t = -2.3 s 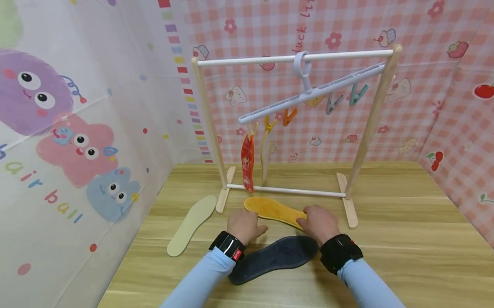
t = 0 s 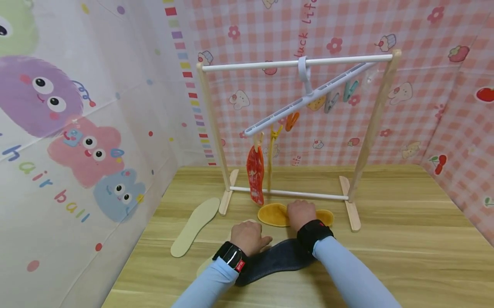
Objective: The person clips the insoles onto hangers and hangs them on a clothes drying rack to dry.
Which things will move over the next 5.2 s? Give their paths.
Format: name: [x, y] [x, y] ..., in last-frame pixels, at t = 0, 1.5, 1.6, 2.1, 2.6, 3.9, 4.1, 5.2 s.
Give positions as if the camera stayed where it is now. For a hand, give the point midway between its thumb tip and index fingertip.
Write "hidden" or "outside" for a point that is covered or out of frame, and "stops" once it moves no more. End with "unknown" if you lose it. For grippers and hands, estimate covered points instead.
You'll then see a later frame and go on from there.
orange-yellow fleece insole: [287, 216] [296, 211] [296, 210] [293, 206] [294, 205] [318, 192] [320, 192] [323, 188]
left hand: [262, 236] [264, 233] [264, 233] [264, 234] [267, 231] [286, 187] [288, 182] [293, 159]
right hand: [289, 210] [299, 213] [299, 212] [296, 209] [294, 207] [314, 192] [316, 192] [319, 189]

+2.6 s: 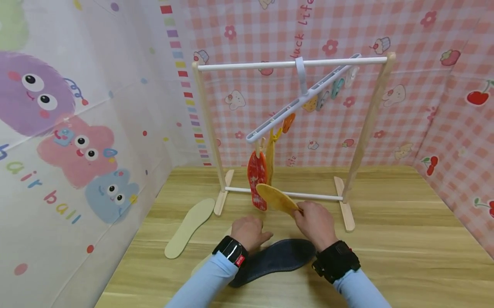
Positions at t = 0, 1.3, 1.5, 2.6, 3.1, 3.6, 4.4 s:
orange-yellow fleece insole: [289, 205] [313, 192] [314, 192] [318, 189] stops
left hand: [263, 232] [281, 188] [284, 182] [288, 160] [286, 139] [286, 134] [284, 119]
right hand: [290, 208] [310, 193] [312, 192] [315, 190] stops

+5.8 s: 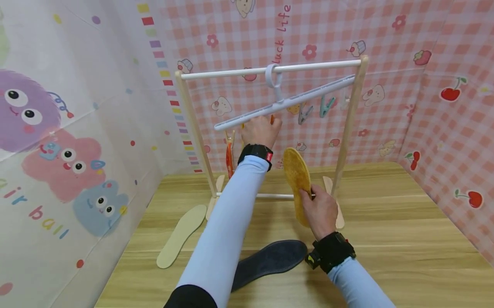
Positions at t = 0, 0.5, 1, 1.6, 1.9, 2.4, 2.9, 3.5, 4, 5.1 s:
orange-yellow fleece insole: [301, 185] [295, 179] [293, 172] [283, 166] [280, 165] [268, 166] [264, 166] [249, 161] stops
left hand: [269, 127] [269, 126] [270, 127] [270, 128] [268, 128] [262, 129] [260, 130] [259, 132] [255, 149] [248, 190]
right hand: [299, 187] [295, 180] [293, 176] [286, 169] [282, 169] [273, 168] [267, 172] [273, 179] [282, 186] [292, 209]

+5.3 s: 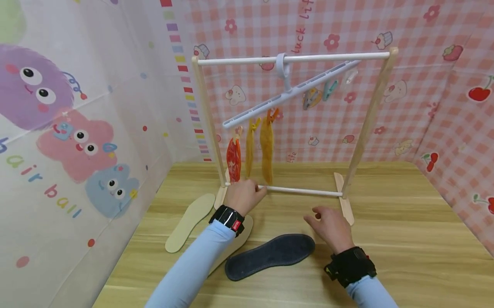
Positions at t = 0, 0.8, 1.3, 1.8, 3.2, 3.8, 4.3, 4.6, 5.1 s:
left hand: [258, 191] [267, 230] [271, 240] [272, 244] [276, 244] [276, 243] stops
right hand: [305, 210] [309, 225] [310, 229] [310, 228] [311, 227] [313, 225] [313, 225] [315, 223] [315, 221]

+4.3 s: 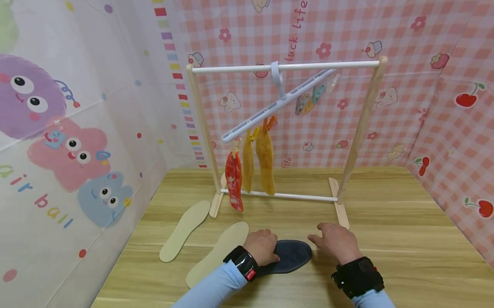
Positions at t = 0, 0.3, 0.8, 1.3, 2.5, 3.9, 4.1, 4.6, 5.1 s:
dark navy insole: [273, 261] [274, 259] [275, 259] [278, 244] [261, 203] [266, 189] [269, 184] [275, 172] [282, 163]
left hand: [273, 249] [274, 247] [275, 247] [277, 236] [259, 199] [263, 190] [265, 185] [271, 172] [278, 163]
right hand: [309, 230] [311, 229] [311, 226] [312, 224] [312, 223] [313, 211] [314, 205] [316, 182] [317, 154]

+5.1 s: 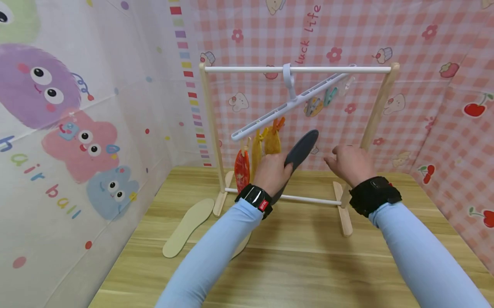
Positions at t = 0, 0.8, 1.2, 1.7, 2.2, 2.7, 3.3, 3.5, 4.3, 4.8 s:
dark navy insole: [289, 164] [295, 155] [297, 152] [297, 155] [299, 154] [298, 155] [294, 155] stops
pale blue clip hanger: [293, 103] [293, 103] [293, 103] [293, 103] [293, 104] [291, 104] [285, 106] [285, 106] [280, 106] [279, 106]
left hand: [286, 164] [293, 156] [293, 155] [294, 156] [295, 156] [293, 156] stops
right hand: [324, 157] [319, 128] [315, 122] [311, 118] [310, 113] [309, 115] [303, 112] [303, 114] [298, 116] [298, 125]

